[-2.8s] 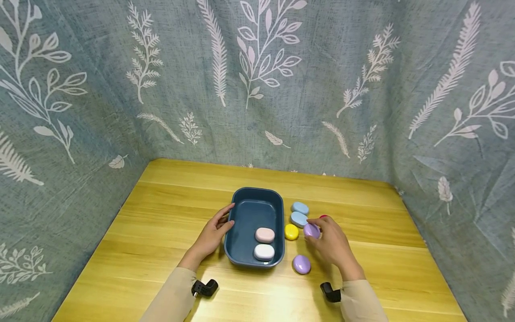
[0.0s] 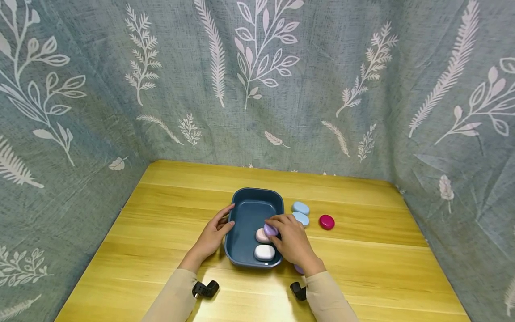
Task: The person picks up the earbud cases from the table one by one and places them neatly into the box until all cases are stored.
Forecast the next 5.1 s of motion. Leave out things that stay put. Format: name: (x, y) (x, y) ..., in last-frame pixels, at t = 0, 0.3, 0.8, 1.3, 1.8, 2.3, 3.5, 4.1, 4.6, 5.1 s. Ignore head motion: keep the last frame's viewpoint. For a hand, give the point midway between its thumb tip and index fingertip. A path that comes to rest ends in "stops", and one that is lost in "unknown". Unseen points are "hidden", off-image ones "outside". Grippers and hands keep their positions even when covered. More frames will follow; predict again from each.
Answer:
right hand: (272, 226) (273, 226) (274, 225) (273, 225) (274, 225) (275, 225) (285, 226) (293, 229) (300, 234) (303, 243)

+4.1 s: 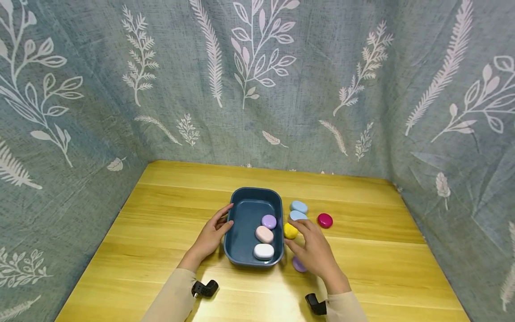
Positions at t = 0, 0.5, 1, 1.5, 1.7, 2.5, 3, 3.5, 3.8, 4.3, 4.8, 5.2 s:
purple round earbud case: (300, 264) (300, 264) (300, 264) (300, 264) (300, 262) (300, 261) (298, 254) (297, 244) (293, 238) (280, 235) (271, 234) (265, 234)
right hand: (292, 228) (298, 233) (301, 242) (297, 252) (296, 254) (298, 255) (297, 247) (297, 237) (294, 234) (281, 232) (271, 231) (265, 232)

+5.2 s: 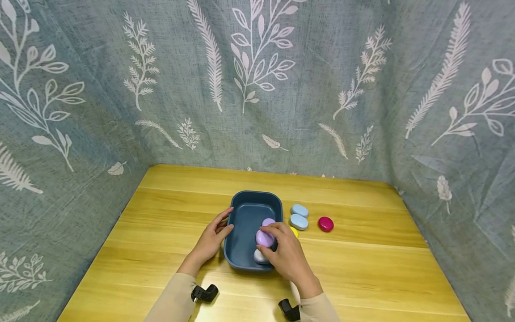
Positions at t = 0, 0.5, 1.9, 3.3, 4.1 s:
purple round earbud case: (265, 238) (258, 241) (248, 248) (245, 252) (245, 254)
right hand: (265, 235) (258, 238) (250, 244) (247, 249) (248, 249)

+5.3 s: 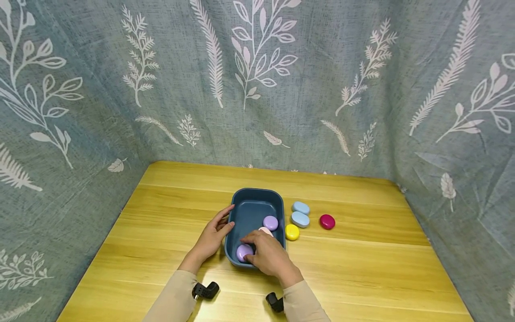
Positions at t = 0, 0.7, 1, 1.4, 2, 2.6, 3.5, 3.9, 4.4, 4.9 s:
right hand: (249, 245) (251, 237) (257, 231) (267, 224) (280, 220) (290, 217) (293, 220) (292, 223) (292, 227) (292, 230)

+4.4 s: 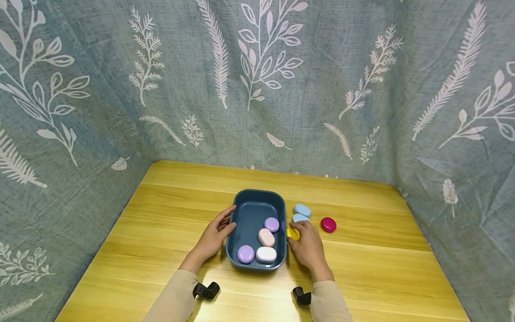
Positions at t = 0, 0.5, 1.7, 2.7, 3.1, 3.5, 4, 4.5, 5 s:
yellow round earbud case: (293, 233) (293, 235) (294, 234) (295, 229) (294, 227) (290, 226) (281, 228) (275, 230) (270, 232)
right hand: (293, 228) (293, 232) (294, 230) (296, 225) (295, 222) (290, 222) (282, 225) (275, 228) (271, 229)

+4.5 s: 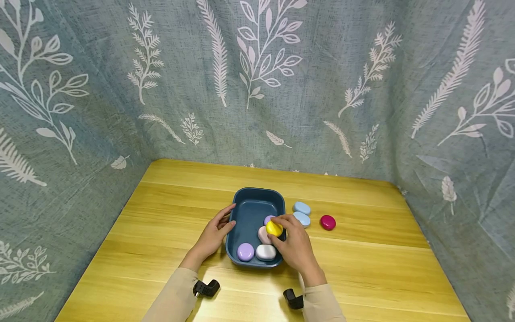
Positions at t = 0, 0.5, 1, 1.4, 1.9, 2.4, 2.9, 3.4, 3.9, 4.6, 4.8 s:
yellow round earbud case: (274, 228) (270, 230) (263, 232) (258, 234) (257, 235) (255, 237) (253, 238) stops
right hand: (275, 226) (271, 227) (264, 229) (261, 231) (259, 232) stops

